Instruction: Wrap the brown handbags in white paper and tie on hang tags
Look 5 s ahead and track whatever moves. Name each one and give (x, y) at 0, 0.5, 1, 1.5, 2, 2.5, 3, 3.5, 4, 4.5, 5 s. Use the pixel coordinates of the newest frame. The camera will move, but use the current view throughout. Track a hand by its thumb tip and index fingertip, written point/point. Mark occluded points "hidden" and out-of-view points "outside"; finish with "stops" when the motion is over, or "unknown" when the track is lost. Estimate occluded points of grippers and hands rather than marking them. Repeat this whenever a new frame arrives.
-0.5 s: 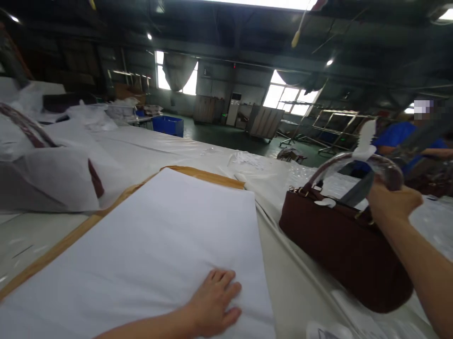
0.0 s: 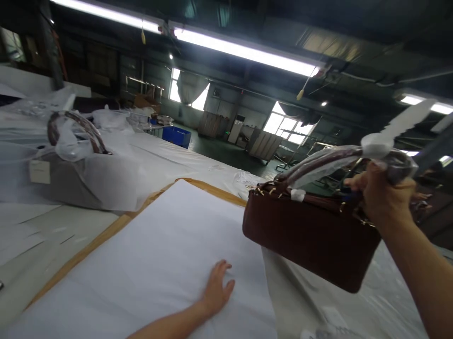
brown leather handbag: (311, 235) outside outside outside (201, 259) (192, 261) (191, 263) (187, 262) (191, 261) stops
white wrapping paper sheet: (177, 268) (177, 268) (177, 268) (177, 268) (177, 268) (177, 268) (177, 268) (177, 268) (177, 268) (177, 268) outside
left hand: (228, 280)/(229, 265) (187, 222)/(201, 168) (116, 234)/(124, 244) (76, 284)/(110, 240) (154, 229)/(158, 203) (156, 243)/(157, 215) (155, 251)/(155, 217) (156, 269)/(132, 240) outside outside outside
right hand: (364, 157)/(369, 179) (255, 218)/(245, 229) outside/(247, 319) outside (226, 280)/(242, 259) (222, 282)/(237, 261) (225, 286)/(238, 262) unknown

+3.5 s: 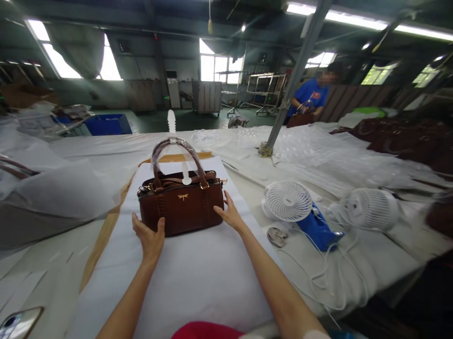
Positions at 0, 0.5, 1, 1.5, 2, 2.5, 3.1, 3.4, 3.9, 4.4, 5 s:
white wrapping paper sheet: (184, 250) (184, 250) (184, 250) (195, 256) (185, 254) (187, 207) (188, 201) (190, 203) (191, 204) (188, 207) (186, 208)
left hand: (162, 218)/(132, 214) (189, 285)/(182, 259) outside/(162, 319) outside/(160, 325) (141, 296)/(152, 289) (143, 182)/(139, 189) (162, 174)/(139, 154) (168, 167)/(159, 159) (162, 167)/(160, 167) (154, 174)/(152, 173) (159, 164)/(157, 168)

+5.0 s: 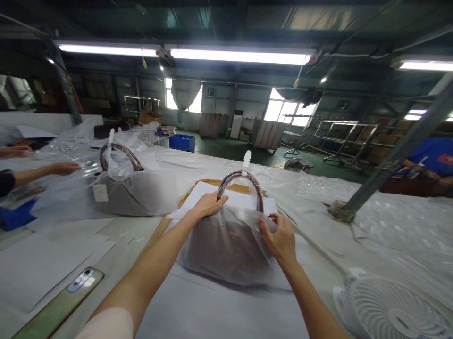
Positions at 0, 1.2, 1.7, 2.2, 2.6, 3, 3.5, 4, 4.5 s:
brown leather handbag: (230, 245) (231, 246) (234, 243) (231, 286) (232, 292) (225, 298) (219, 292) (226, 286) (200, 289)
white wrapping paper sheet: (230, 248) (230, 245) (234, 240) (233, 282) (234, 295) (240, 305) (228, 298) (236, 298) (231, 305)
left hand: (227, 196)/(221, 197) (225, 192)/(219, 197) (208, 225)/(198, 199) (193, 262)/(185, 227) (187, 274)/(179, 235) (186, 276)/(176, 236) (170, 270)/(159, 240) (236, 301)/(238, 257) (233, 302)/(236, 263)
right hand: (260, 218)/(268, 214) (277, 233)/(270, 218) unknown

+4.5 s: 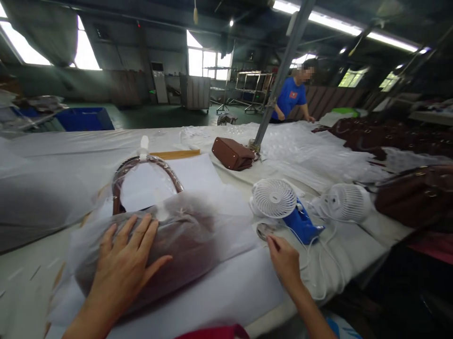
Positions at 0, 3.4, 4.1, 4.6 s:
brown leather handbag: (149, 256) (142, 230) (153, 251) (144, 255)
white wrapping paper sheet: (159, 254) (134, 236) (158, 247) (152, 247)
left hand: (164, 250)/(157, 220) (151, 206)/(148, 202) (161, 199)/(150, 195) (148, 183)/(145, 191)
right hand: (265, 236)/(263, 235) (139, 145)/(137, 175) (169, 143)/(174, 137) (134, 232)/(137, 208)

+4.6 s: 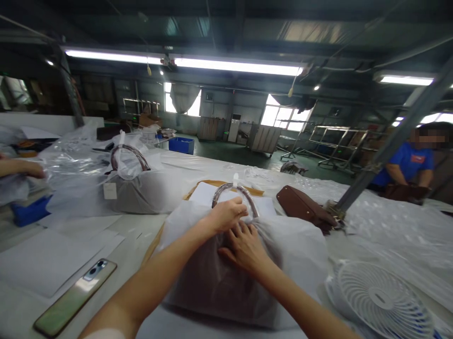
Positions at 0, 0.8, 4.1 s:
left hand: (246, 213)/(239, 218) (235, 235)/(236, 234) (238, 265)/(241, 250)
right hand: (221, 246)/(225, 228) (247, 232)/(243, 233) unknown

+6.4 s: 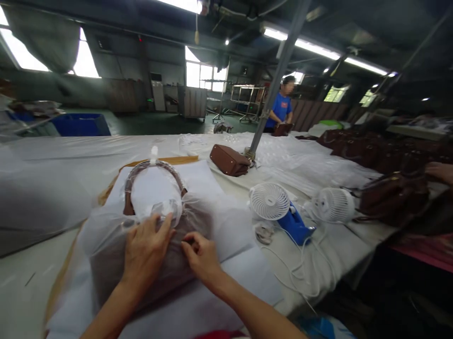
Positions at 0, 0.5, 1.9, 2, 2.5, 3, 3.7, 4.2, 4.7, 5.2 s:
paper hang tag with string: hidden hidden (288, 237) (287, 232) (295, 254) (204, 297) (191, 276) (174, 270) (157, 265) (156, 266)
left hand: (168, 228)/(169, 212) (168, 232)/(169, 211) (169, 233)/(169, 212) (169, 232)/(168, 212) (169, 236)/(168, 220) (214, 275)/(205, 234) (176, 255)/(179, 267) (127, 238)/(129, 242) (118, 241)/(117, 244) (121, 226)/(112, 225)
right hand: (183, 240)/(182, 239) (280, 242)/(279, 238) (299, 225)/(299, 229) (300, 221)/(299, 223) (301, 211)/(302, 220) (211, 254)/(207, 254) (183, 259)/(174, 259) (156, 244)/(158, 248) (136, 219)/(148, 223) (123, 219)/(135, 220)

